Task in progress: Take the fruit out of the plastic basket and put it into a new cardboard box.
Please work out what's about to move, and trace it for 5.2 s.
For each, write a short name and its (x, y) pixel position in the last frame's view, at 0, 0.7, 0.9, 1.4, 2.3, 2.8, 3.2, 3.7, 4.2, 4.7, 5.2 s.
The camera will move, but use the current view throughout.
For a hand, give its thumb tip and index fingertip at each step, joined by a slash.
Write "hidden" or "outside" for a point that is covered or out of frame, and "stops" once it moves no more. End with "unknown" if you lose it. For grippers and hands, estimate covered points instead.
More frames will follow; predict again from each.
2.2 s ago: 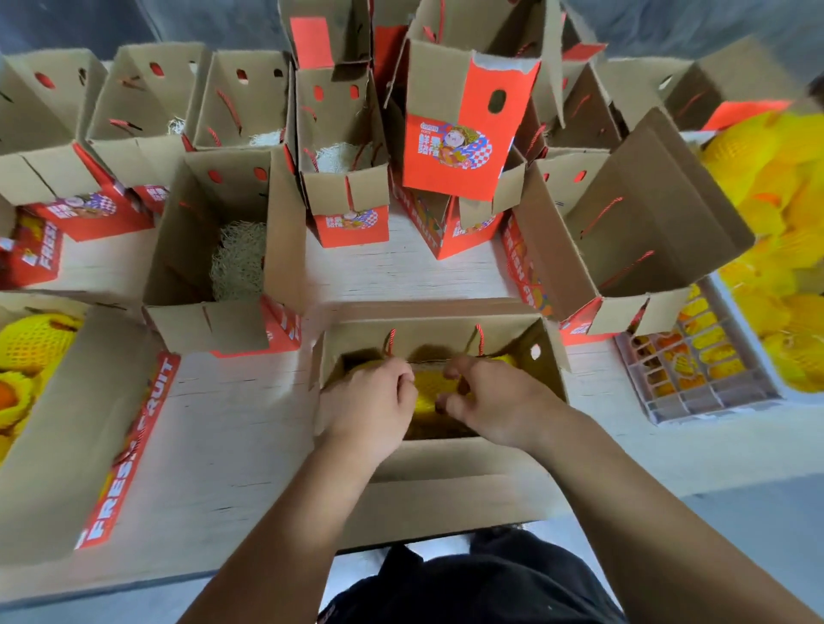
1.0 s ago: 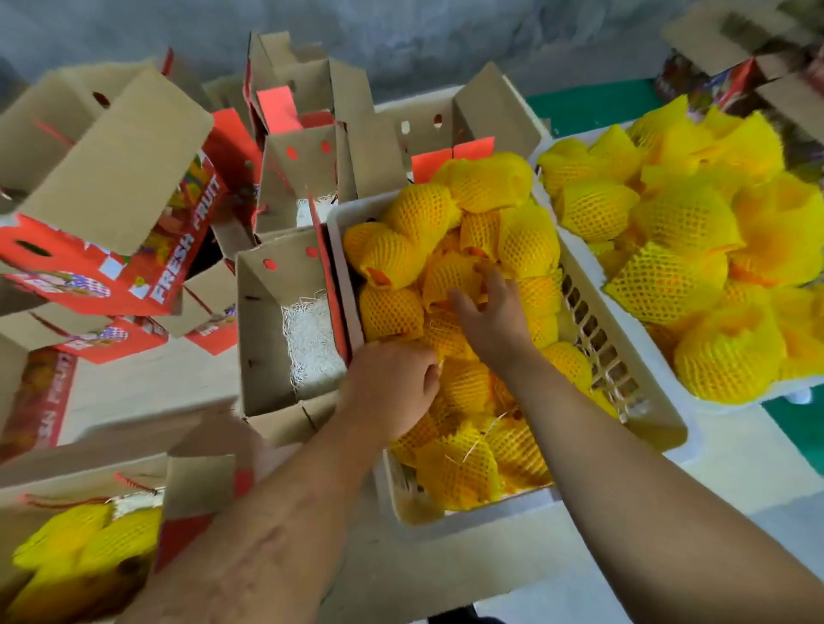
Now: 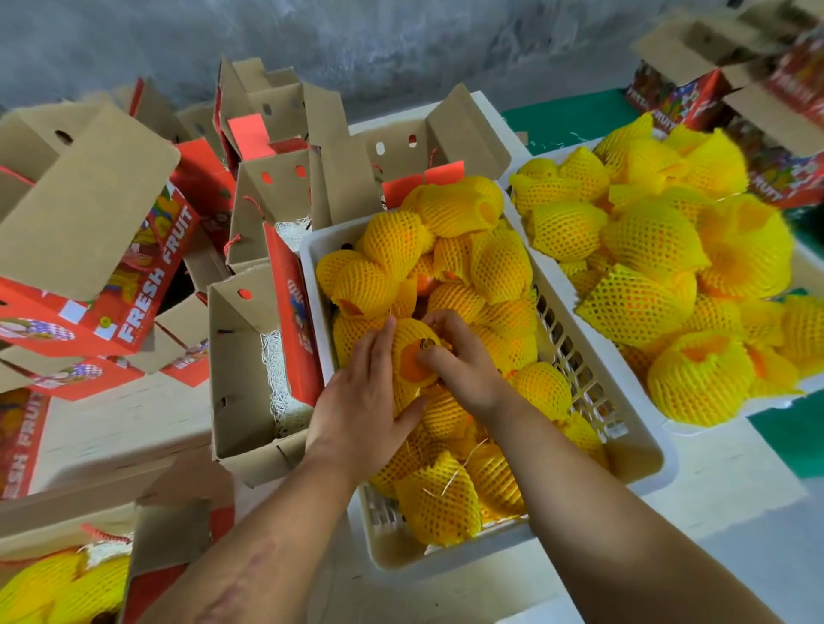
orange fruit in yellow foam net: (413, 350) (410, 378) (408, 376) (412, 373) (238, 475) outside outside outside outside outside outside
orange fruit in yellow foam net: (501, 266) (501, 266) (501, 266) (485, 275) (295, 455) outside outside outside (35, 606) outside outside
left hand: (430, 394)/(387, 318) (437, 408)/(393, 345) (433, 401)/(397, 342) (439, 399)/(399, 346) (218, 430)/(233, 422) outside outside outside outside (42, 617)/(72, 590) (43, 609)/(78, 585)
right hand: (417, 352)/(419, 332) (405, 362)/(396, 348) (413, 347)/(410, 328) (458, 302)/(500, 265) (290, 450)/(279, 403) outside outside/(43, 605) outside/(78, 588) outside/(38, 585) outside outside

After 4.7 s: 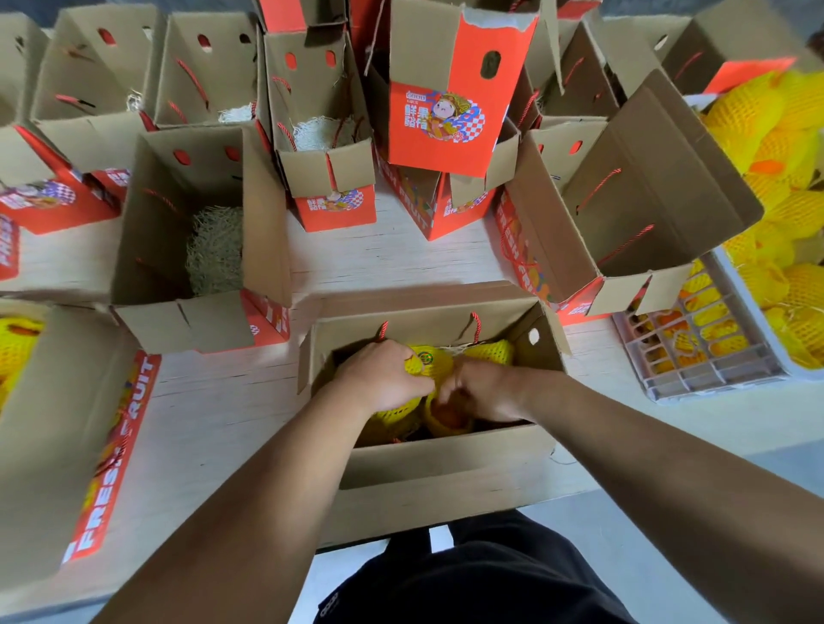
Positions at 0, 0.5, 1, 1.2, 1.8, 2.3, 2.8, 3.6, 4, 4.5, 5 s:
orange fruit in yellow foam net: (398, 400) (399, 398) (401, 402) (399, 397) (401, 398) (395, 387) (403, 388) (379, 372) (386, 368) (460, 413) (454, 413)
orange fruit in yellow foam net: (449, 409) (445, 413) (437, 414) (442, 411) (445, 414) (467, 374) (452, 346) (454, 406) (453, 408) (519, 312) (490, 340)
left hand: (428, 384)/(411, 377) (430, 378)/(415, 374) (434, 378)/(414, 373) (432, 371)/(410, 364) (429, 371)/(408, 370) (425, 362)/(405, 360) (449, 379)/(419, 381) (397, 346)/(379, 340) (401, 336)/(380, 333) (461, 366)/(453, 337) (474, 374)/(465, 353)
right hand: (458, 404)/(440, 408) (452, 403)/(439, 410) (453, 420)/(462, 403) (455, 420)/(458, 398) (459, 406)/(434, 407) (485, 406)/(451, 346) (447, 337)/(442, 337) (460, 423)/(433, 401) (432, 405)/(416, 368) (513, 349)/(502, 280) (496, 377)/(479, 308)

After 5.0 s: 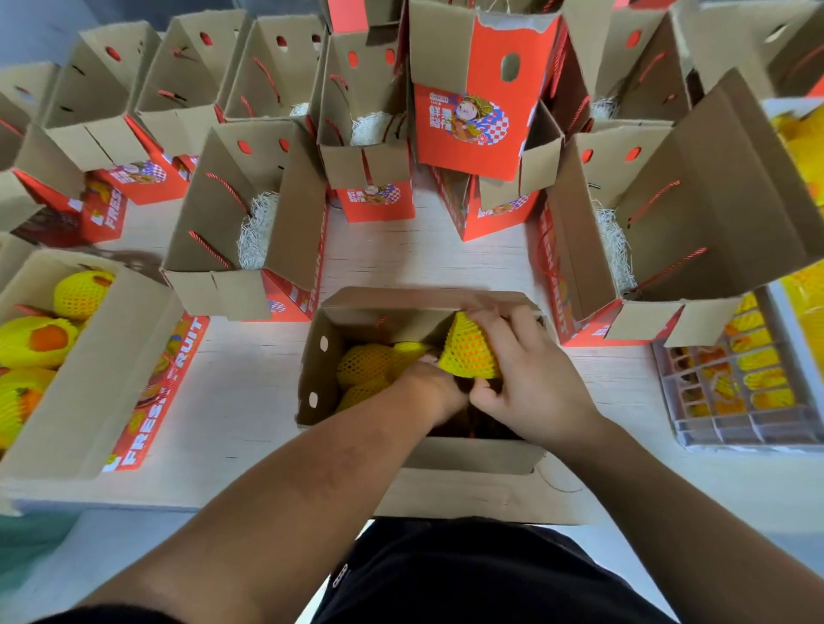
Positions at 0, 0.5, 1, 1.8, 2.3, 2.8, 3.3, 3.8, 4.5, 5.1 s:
orange fruit in yellow foam net: (472, 347) (475, 353) (470, 393) (464, 412) hidden hidden hidden hidden hidden hidden
orange fruit in yellow foam net: hidden hidden hidden hidden outside outside outside outside outside (496, 286)
orange fruit in yellow foam net: hidden hidden hidden outside outside outside outside outside outside (575, 297)
left hand: (472, 380)/(471, 357) (446, 330)/(467, 331) (422, 409)/(443, 402) (463, 354)/(457, 361) (823, 339)/(819, 351) outside outside outside outside (528, 320)/(505, 270)
right hand: (480, 386)/(473, 314) (486, 390)/(473, 322) (481, 405)/(454, 395) (481, 375)/(476, 348) (784, 338)/(794, 306) (793, 290)/(796, 241) outside outside outside (563, 348)/(581, 270)

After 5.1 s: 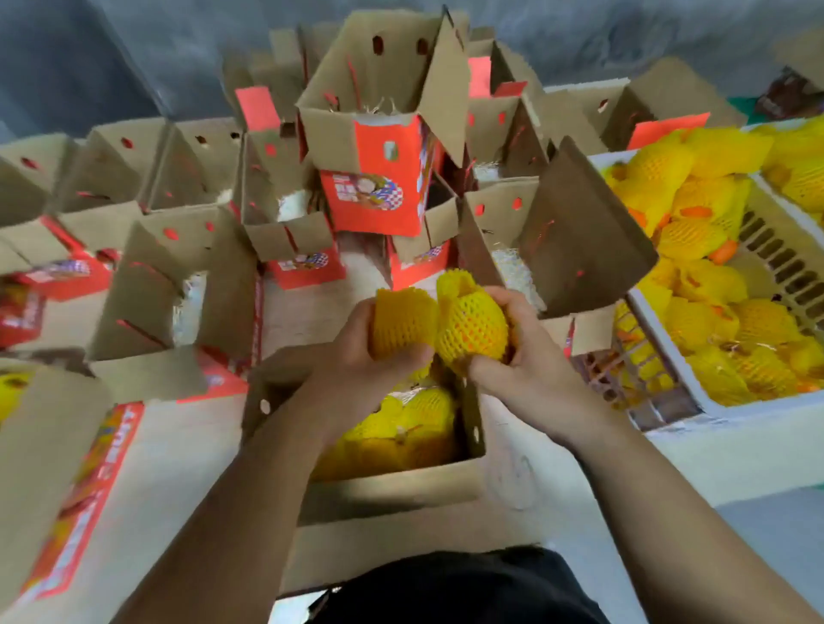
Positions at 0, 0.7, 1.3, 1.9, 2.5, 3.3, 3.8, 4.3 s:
orange fruit in yellow foam net: (403, 325) (316, 416) (307, 413) (311, 430) stops
orange fruit in yellow foam net: (471, 324) (358, 404) (366, 404) (372, 426) stops
orange fruit in yellow foam net: hidden hidden hidden hidden (697, 314) (713, 297) (721, 284) (711, 282)
left hand: (433, 350)/(408, 311) (293, 397)/(314, 377) (340, 435)/(336, 436) (449, 378)/(451, 394) (702, 304)/(691, 307) (743, 327)/(705, 257) (755, 312)/(699, 237) (754, 304)/(695, 261)
right hand: (466, 368)/(468, 301) (358, 427)/(358, 377) (369, 423)/(385, 383) (454, 395)/(431, 377) (717, 317)/(722, 288) (703, 294)/(694, 280) (727, 282)/(700, 268) (739, 291)/(704, 264)

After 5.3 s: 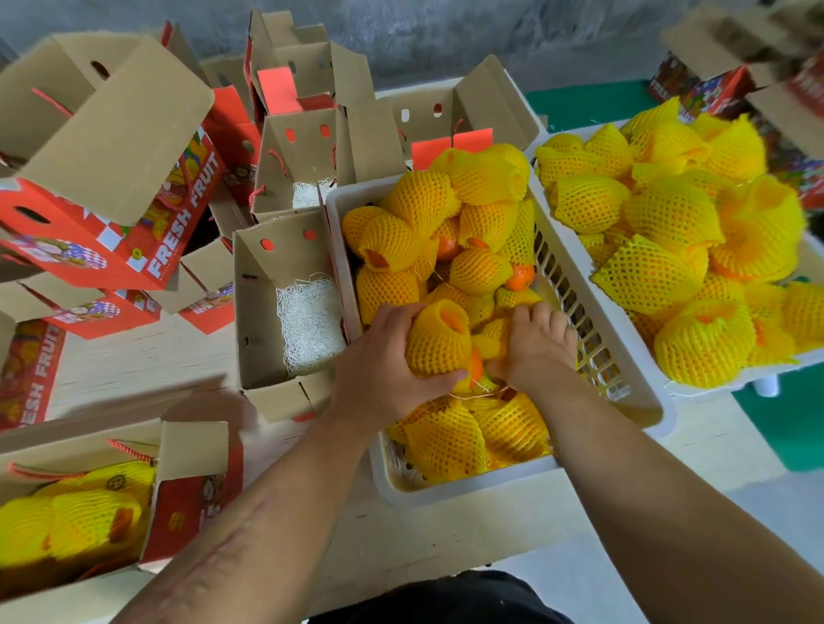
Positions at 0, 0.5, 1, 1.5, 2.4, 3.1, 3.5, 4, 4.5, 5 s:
orange fruit in yellow foam net: (439, 338) (324, 393) outside (8, 540) (48, 539) (34, 548) (25, 555) (13, 562) stops
orange fruit in yellow foam net: (538, 345) (399, 378) outside (125, 486) (87, 501) (125, 493) (138, 476) stops
orange fruit in yellow foam net: hidden hidden hidden hidden hidden hidden hidden hidden (454, 357) (450, 340)
left hand: (469, 377)/(428, 311) (339, 440)/(346, 371) outside outside/(17, 499) (6, 585)/(60, 504) (30, 559)/(37, 490) (23, 528)/(28, 539) (208, 439)/(204, 452) (422, 363)/(424, 347) (460, 378)/(417, 337)
right hand: (486, 367)/(515, 318) (364, 395)/(409, 351) outside/(28, 461) (139, 490)/(132, 444) (59, 483)/(65, 467) (99, 486)/(104, 454) (53, 529)/(60, 514) (208, 449)/(198, 446) (456, 385)/(470, 334) (446, 326)/(458, 323)

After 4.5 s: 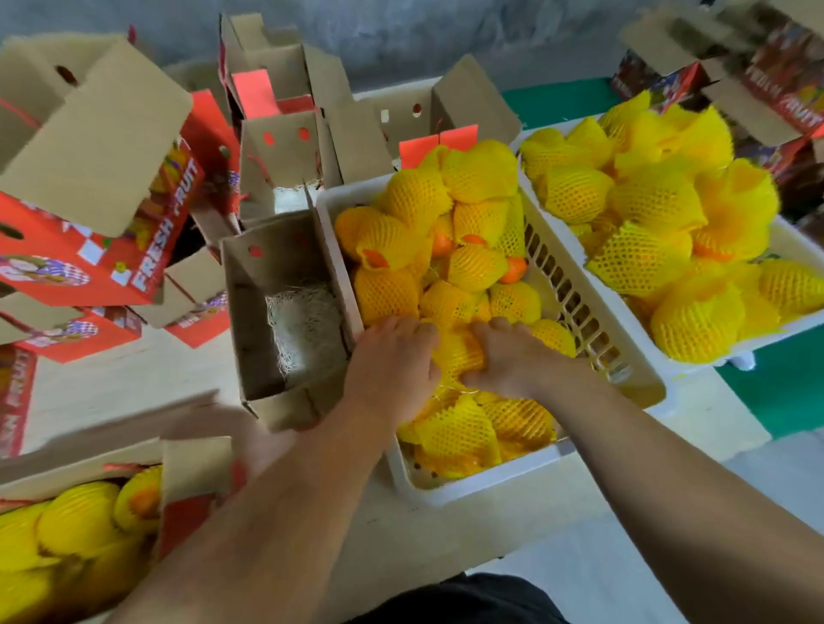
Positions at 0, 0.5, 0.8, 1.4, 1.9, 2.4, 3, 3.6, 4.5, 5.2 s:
orange fruit in yellow foam net: (457, 352) (452, 336) (453, 328) (464, 310) (466, 309) (470, 310) (458, 315) (443, 313) outside (63, 579)
orange fruit in yellow foam net: (550, 340) (550, 340) (550, 340) (550, 340) (550, 340) (550, 340) (550, 340) (516, 354) (191, 430) (128, 524)
left hand: (428, 360)/(429, 344) (468, 372)/(420, 334) (457, 345)/(423, 339) (443, 314)/(425, 323) (461, 336)/(450, 326) (448, 352)/(433, 280) (484, 335)/(444, 285) (474, 326)/(427, 290) (23, 503)/(16, 452) (40, 602)/(75, 549)
right hand: (462, 380)/(471, 329) (448, 321)/(457, 318) (451, 329)/(452, 318) (454, 337)/(462, 283) (460, 339)/(473, 284) (462, 312)/(469, 285) (495, 342)/(488, 326) (528, 370)/(517, 340) (73, 513)/(115, 411) (46, 621)/(9, 551)

